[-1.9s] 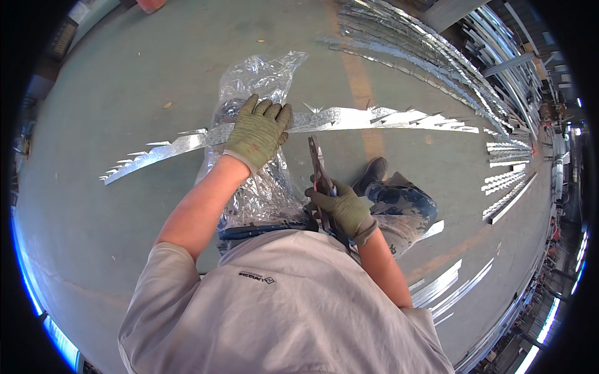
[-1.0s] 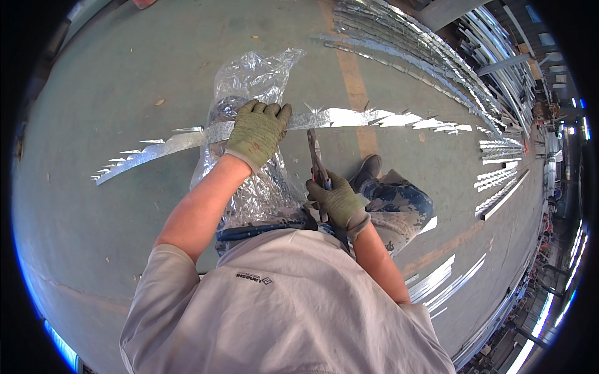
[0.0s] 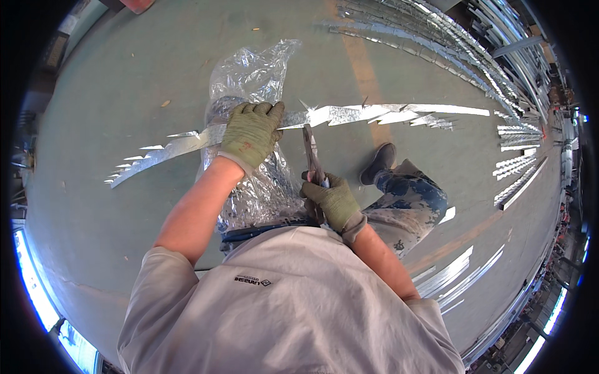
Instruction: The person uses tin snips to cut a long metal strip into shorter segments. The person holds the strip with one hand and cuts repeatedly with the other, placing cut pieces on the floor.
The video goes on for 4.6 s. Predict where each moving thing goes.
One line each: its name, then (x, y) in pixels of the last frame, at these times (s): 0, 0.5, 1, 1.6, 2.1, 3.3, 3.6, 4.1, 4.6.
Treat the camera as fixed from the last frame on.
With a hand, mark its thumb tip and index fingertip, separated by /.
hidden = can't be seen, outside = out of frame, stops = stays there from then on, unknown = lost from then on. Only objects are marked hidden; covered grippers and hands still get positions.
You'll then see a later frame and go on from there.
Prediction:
long spiked metal strip: (295, 119) (300, 115) (303, 112) (291, 112) (360, 93) (303, 116) (298, 120) stops
pliers-like snips with pink and yellow handles: (314, 168) (322, 163) (323, 162) (331, 167) (394, 155) (330, 165) (327, 163) stops
left hand: (277, 134)/(280, 104) (276, 135)/(277, 105) (277, 135)/(282, 105) (225, 134)/(211, 110) (273, 122)/(271, 85) (285, 130)/(281, 106) (282, 133)/(279, 108) stops
right hand: (303, 183)/(305, 181) (326, 181)/(299, 176) (322, 179)/(298, 171) (332, 187)/(303, 174) (390, 172)/(362, 158) (321, 176)/(321, 178) (320, 175)/(319, 176) stops

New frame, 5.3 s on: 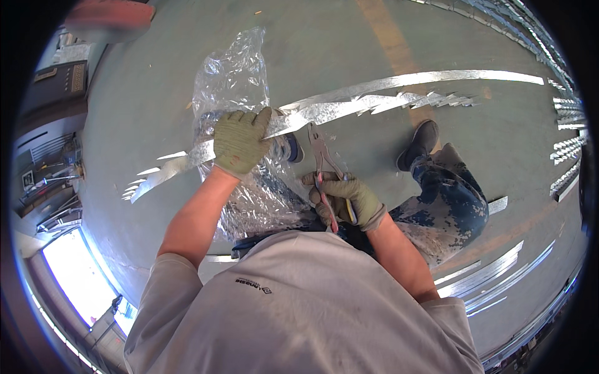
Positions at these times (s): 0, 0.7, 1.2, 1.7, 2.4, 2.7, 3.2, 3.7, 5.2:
long spiked metal strip: (290, 122) (294, 113) (290, 116) (282, 122) (276, 122) (276, 123) (279, 122) (281, 116) (307, 118)
pliers-like snips with pink and yellow handles: (325, 168) (324, 168) (317, 164) (318, 161) (316, 162) (313, 167) (310, 168) (319, 167) (330, 177)
left hand: (265, 136)/(267, 109) (277, 128)/(274, 100) (278, 128)/(273, 101) (265, 144)/(254, 112) (239, 125)/(230, 115) (235, 127)/(229, 123) (225, 133)/(226, 128) (235, 128)/(232, 120) (288, 132)/(295, 109)
right hand: (323, 185)/(307, 180) (315, 185)/(317, 179) (305, 180)/(309, 172) (307, 173)/(311, 174) (305, 174)/(309, 178) (304, 177)/(305, 186) (317, 185)/(292, 193) (323, 175)/(299, 181) (322, 190)/(324, 187)

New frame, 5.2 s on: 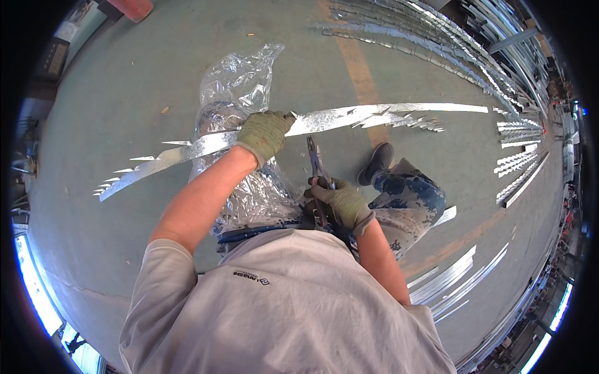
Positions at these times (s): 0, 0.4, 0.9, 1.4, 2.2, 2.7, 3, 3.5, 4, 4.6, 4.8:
long spiked metal strip: (299, 125) (299, 128) (297, 129) (297, 129) (292, 128) (296, 126) (313, 117) (309, 122) (309, 117) (286, 119) (285, 116)
pliers-like snips with pink and yellow handles: (318, 175) (319, 173) (317, 171) (317, 170) (321, 169) (319, 170) (336, 160) (328, 165) (328, 171) (317, 166) (315, 162)
left hand: (282, 136)/(290, 117) (279, 138)/(288, 117) (279, 138)/(288, 115) (278, 138)/(287, 116) (271, 140)/(280, 121) (275, 136)/(284, 118) (292, 123)/(304, 107) (291, 129)/(303, 108) (294, 125)/(306, 101) (249, 122)/(237, 93) (248, 119)/(228, 87)
right hand: (313, 184)/(311, 185) (311, 185)/(313, 186) (310, 182)/(311, 181) (309, 182)/(308, 179) (315, 184)/(311, 182) (321, 182)/(303, 179) (337, 170)/(317, 169) (333, 167)/(311, 166) (324, 179)/(312, 174) (306, 180)/(307, 175) (305, 175)/(307, 172)

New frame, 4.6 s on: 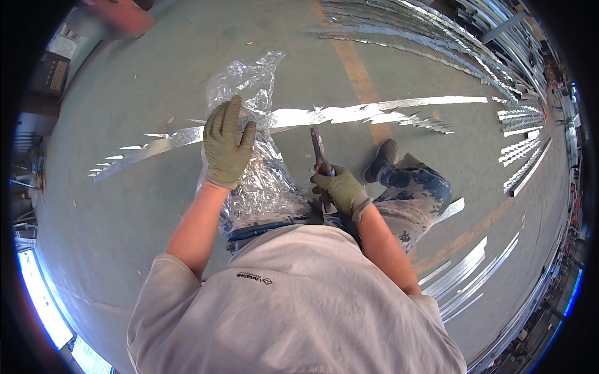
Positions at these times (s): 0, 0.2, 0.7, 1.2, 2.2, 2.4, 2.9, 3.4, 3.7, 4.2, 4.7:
long spiked metal strip: (288, 118) (288, 116) (287, 119) (285, 119) (314, 110) (312, 113) (302, 117) stops
pliers-like snips with pink and yellow handles: (322, 164) (320, 160) (319, 159) (317, 161) (351, 151) (351, 148) (326, 165) (321, 163) stops
left hand: (254, 123)/(241, 96) (253, 121)/(231, 92) (257, 116)/(236, 92) (251, 113)/(245, 107) (277, 103)/(273, 97) (293, 106)/(290, 97) (295, 106)/(290, 100) (297, 106)/(293, 102) (296, 108)/(290, 103) stops
right hand: (312, 177)/(313, 173) (311, 173)/(312, 170) (310, 167)/(311, 168) (310, 167)/(307, 175) (354, 160)/(328, 156) (355, 153)/(332, 147) (319, 178)/(318, 176) (313, 174)/(314, 173) (312, 173)/(312, 172) stops

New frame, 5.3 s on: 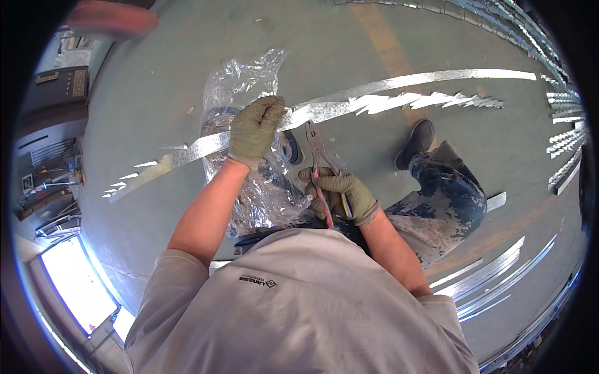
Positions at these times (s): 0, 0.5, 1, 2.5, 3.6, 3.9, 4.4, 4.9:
long spiked metal strip: (295, 117) (298, 113) (299, 113) (276, 120) (283, 118) (304, 109) (286, 115) (272, 118)
pliers-like snips with pink and yellow handles: (321, 165) (325, 164) (320, 161) (315, 158) (314, 167) (349, 158) (346, 156) (325, 157)
left hand: (279, 107)/(280, 102) (288, 99)/(287, 92) (291, 96)/(292, 89) (235, 122)/(226, 116) (229, 129)/(225, 118) (261, 108)/(258, 103) (265, 116)/(260, 97) (222, 123)/(193, 104)
right hand: (319, 180)/(303, 175) (320, 179)/(313, 172) (312, 180)/(317, 174) (305, 173)/(310, 175) (321, 177)/(295, 177) (354, 162)/(326, 160) (342, 164)/(327, 158) (315, 172)/(319, 169)

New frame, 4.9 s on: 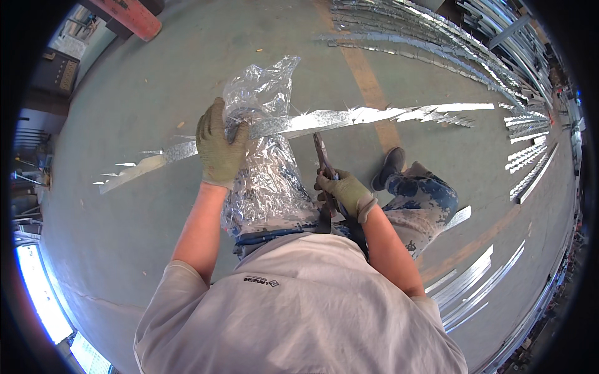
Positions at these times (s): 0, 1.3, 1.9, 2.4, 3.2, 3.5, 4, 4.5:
long spiked metal strip: (290, 125) (289, 127) (292, 128) (312, 122) (310, 126) (304, 125) (307, 127) (310, 126)
pliers-like snips with pink and yellow handles: (325, 166) (322, 166) (316, 168) (329, 167) (342, 167) (327, 172) (334, 168) (334, 166)
left hand: (244, 123)/(221, 99) (251, 125)/(235, 116) (242, 130)/(229, 119) (257, 127)/(248, 121) (282, 122)/(276, 121) stops
right hand: (317, 178)/(317, 179) (312, 177)/(313, 174) (318, 178)/(299, 177) (328, 173)/(314, 172) (336, 170)/(327, 167) (321, 180)/(319, 180) (326, 173)/(325, 175) (327, 171)/(325, 175)

